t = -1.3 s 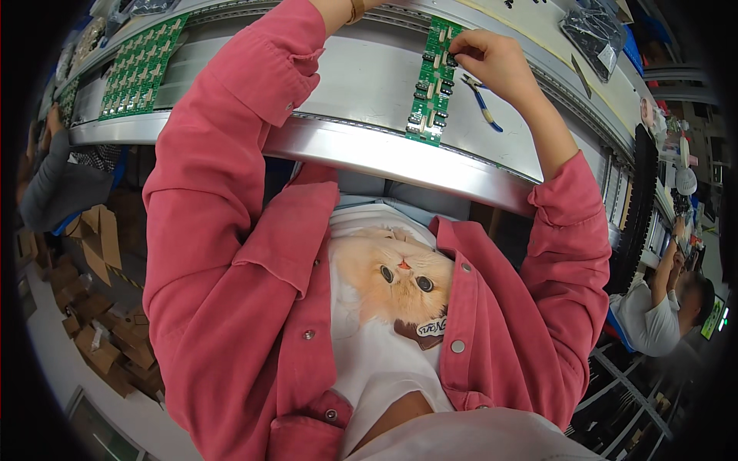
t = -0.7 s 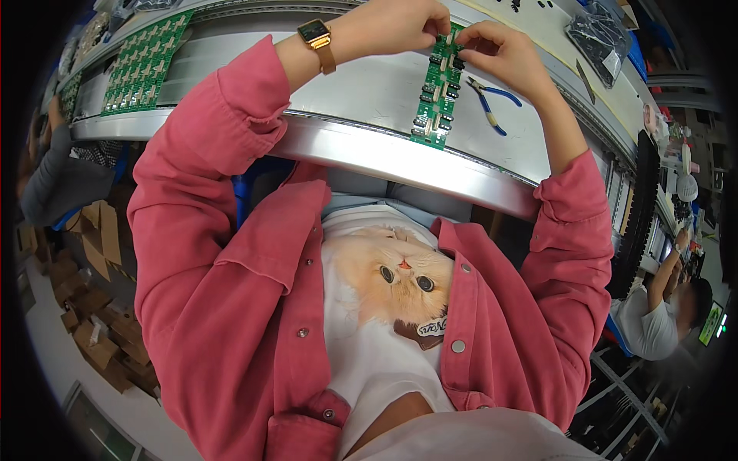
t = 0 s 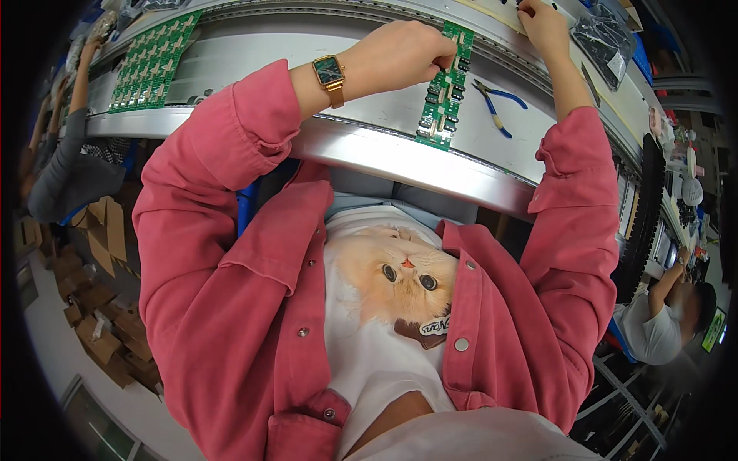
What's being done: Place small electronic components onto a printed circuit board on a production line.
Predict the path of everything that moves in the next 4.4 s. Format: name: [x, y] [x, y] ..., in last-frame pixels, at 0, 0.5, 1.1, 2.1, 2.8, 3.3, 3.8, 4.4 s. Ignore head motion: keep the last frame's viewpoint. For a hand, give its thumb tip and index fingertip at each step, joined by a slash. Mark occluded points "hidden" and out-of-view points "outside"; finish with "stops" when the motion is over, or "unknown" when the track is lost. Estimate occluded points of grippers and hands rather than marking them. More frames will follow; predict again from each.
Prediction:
small black capacitor: hidden hidden [488, 26] [468, 44] [466, 54] stops
small black capacitor: hidden hidden hidden hidden outside [497, 1] [494, 24] [488, 31]
left hand: [429, 63]/[436, 61] [431, 65]/[436, 64] [423, 13]/[426, 9] outside [445, 20]/[453, 21] [442, 33]/[449, 32] [439, 32]/[441, 33] [440, 32]/[441, 32]
right hand: [525, 19]/[522, 15] [518, 16]/[517, 9] [488, 35]/[479, 24] [478, 46]/[467, 41] [503, 4]/outside [497, 10]/[495, 7] [497, 31]/[488, 19] [492, 40]/[483, 26]

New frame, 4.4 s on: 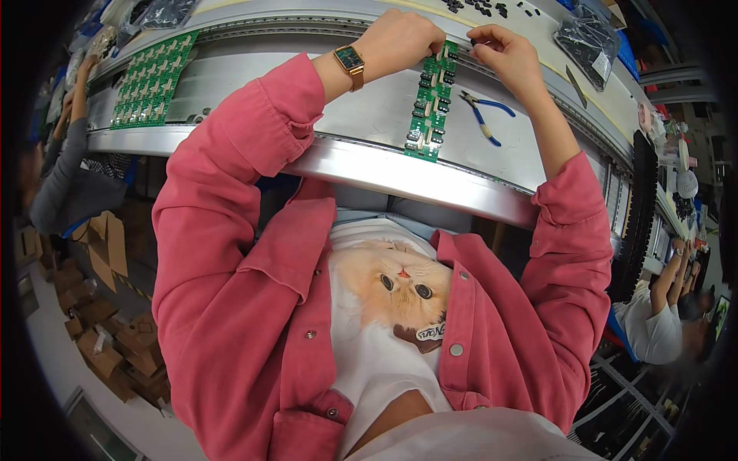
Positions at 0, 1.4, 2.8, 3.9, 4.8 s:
narrow green circuit board: [432, 101] [432, 101] [432, 101] [430, 106] [533, 124]
small black capacitor: [473, 43] [457, 49] [454, 53] hidden hidden
left hand: [426, 46]/[427, 47] outside [422, 56]/[426, 57] [373, 126]/[376, 119] [352, 122]/[355, 118]
right hand: [477, 51]/[467, 39] [464, 48]/[454, 39] [470, 54]/[463, 52] [422, 86]/[449, 56] [536, 104]/[568, 86]

